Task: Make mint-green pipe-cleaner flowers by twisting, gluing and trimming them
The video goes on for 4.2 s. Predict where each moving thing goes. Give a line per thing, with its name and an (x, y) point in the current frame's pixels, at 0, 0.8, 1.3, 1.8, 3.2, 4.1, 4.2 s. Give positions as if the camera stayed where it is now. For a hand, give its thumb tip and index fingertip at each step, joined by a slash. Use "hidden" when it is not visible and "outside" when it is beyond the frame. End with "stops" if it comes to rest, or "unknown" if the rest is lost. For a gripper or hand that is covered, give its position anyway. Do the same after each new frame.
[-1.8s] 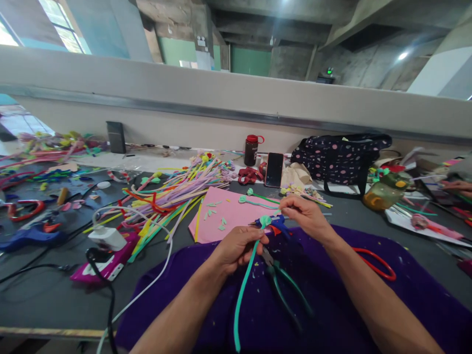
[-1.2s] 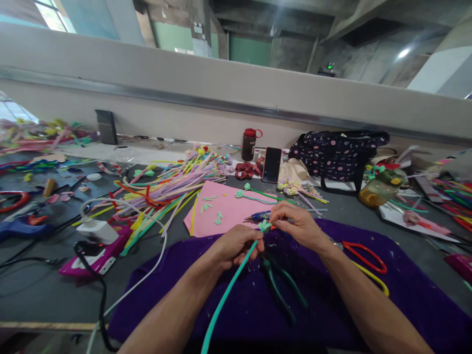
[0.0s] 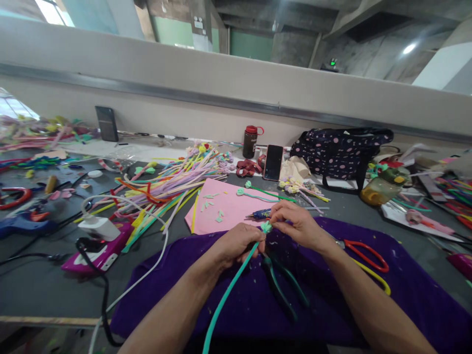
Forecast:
mint-green pipe-cleaner flower with stem: (246, 260) (249, 257) (254, 246) stops
left hand: (264, 238)/(264, 253) (264, 235)/(264, 249) (267, 225)/(266, 237) (269, 226)/(261, 241) (256, 216)/(260, 225) (260, 220)/(255, 225) (260, 220)/(256, 225)
right hand: (276, 224)/(273, 227) (277, 220)/(267, 219) (276, 214)/(273, 216) (274, 216)/(273, 220) (279, 210)/(272, 227) (254, 241)/(263, 250) (254, 241)/(264, 250)

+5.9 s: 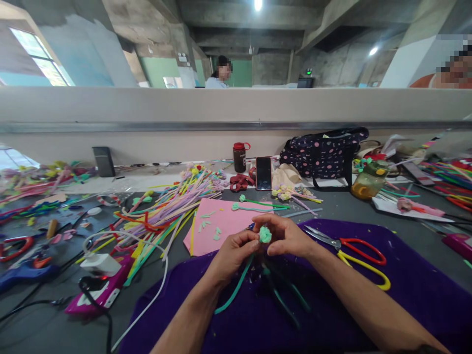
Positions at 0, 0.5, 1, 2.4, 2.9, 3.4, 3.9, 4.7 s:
mint-green pipe-cleaner flower with stem: (250, 262) (252, 262) (245, 259) (257, 236) (256, 235) (256, 236) (257, 235) (246, 251)
left hand: (261, 243)/(262, 248) (262, 243)/(263, 248) (254, 237)/(251, 245) (259, 241)/(257, 233) (257, 239)/(262, 233) (255, 239)/(262, 236) (254, 238)/(260, 234) (255, 233)/(258, 244)
right hand: (267, 255)/(255, 224) (266, 253)/(256, 235) (269, 234)/(259, 219) (263, 232)/(257, 225) (261, 231)/(256, 227) (260, 234)/(254, 230) (262, 225)/(255, 227) (263, 234)/(258, 228)

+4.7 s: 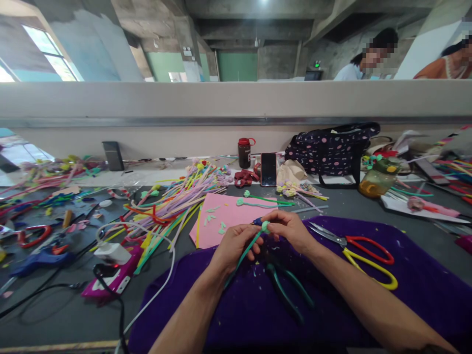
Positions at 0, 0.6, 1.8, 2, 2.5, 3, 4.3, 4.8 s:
mint-green pipe-cleaner flower with stem: (251, 245) (257, 232) (249, 236) (245, 239) (242, 245) (253, 228) (246, 240) (250, 245)
left hand: (260, 228)/(262, 238) (252, 225)/(250, 224) (257, 226)/(255, 233) (256, 225)/(255, 231) (256, 226)/(255, 234) (258, 229)/(257, 234) (245, 221)/(250, 220) (253, 225)/(259, 223)
right hand: (268, 228)/(263, 223) (272, 221)/(268, 218) (274, 214)/(272, 210) (271, 216)/(269, 218) (270, 221)/(269, 224) (271, 222)/(268, 230) (258, 234)/(257, 242) (251, 238)/(256, 242)

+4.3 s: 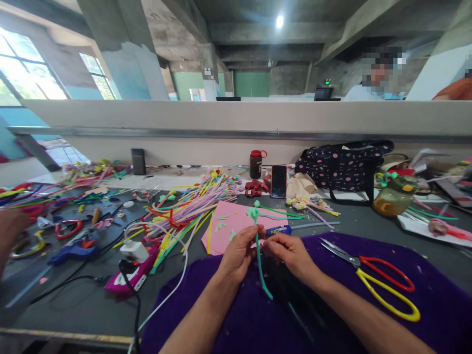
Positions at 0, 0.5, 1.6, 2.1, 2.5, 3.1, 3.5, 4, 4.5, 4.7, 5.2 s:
mint-green pipe-cleaner flower with stem: (258, 248) (262, 253) (272, 259) (274, 260) (274, 258) (249, 250) (245, 241) (268, 239) (284, 243) (282, 242) (278, 241)
left hand: (258, 229)/(262, 228) (266, 234)/(271, 232) (267, 244)/(263, 221) (271, 247)/(268, 224) (271, 240)/(272, 238) (259, 229)/(259, 230) (251, 223)/(253, 223) (269, 244)/(269, 249) (281, 248)/(282, 254) (281, 246)/(280, 253) (279, 244)/(281, 250)
right hand: (270, 243)/(268, 252) (264, 247)/(268, 251) (272, 258)/(273, 260) (273, 255)/(275, 257) (273, 249)/(275, 253) (288, 227)/(289, 238) (280, 238)/(280, 241) (290, 237)/(284, 224) (294, 249)/(286, 233) (291, 245)/(284, 230) (289, 241)/(282, 232)

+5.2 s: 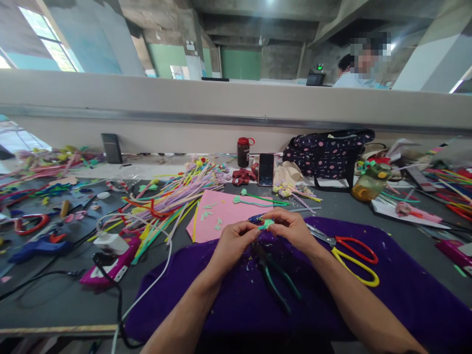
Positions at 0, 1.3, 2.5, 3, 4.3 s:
mint-green pipe-cleaner flower with stem: (260, 228) (222, 249) (232, 261) (225, 256) (244, 255)
left hand: (260, 231)/(262, 236) (225, 221)/(229, 218) (237, 240)/(246, 243) (228, 237)/(238, 238) (251, 229)/(249, 240)
right hand: (269, 228)/(263, 220) (269, 233)/(265, 232) (226, 213)/(229, 217) (207, 211)/(210, 212) (256, 232)/(255, 234)

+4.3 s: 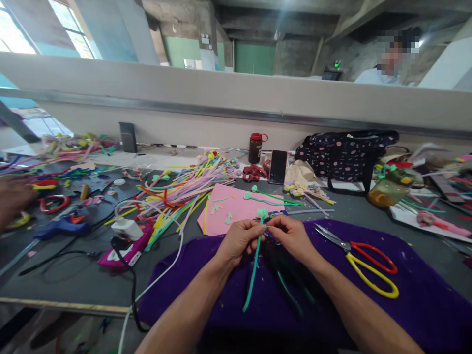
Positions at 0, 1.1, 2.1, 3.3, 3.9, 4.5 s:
right hand: (271, 229)/(269, 231) (279, 221)/(278, 228) (270, 230)/(271, 231) (273, 238)/(273, 240) (271, 232)/(272, 232) (285, 216)/(282, 220)

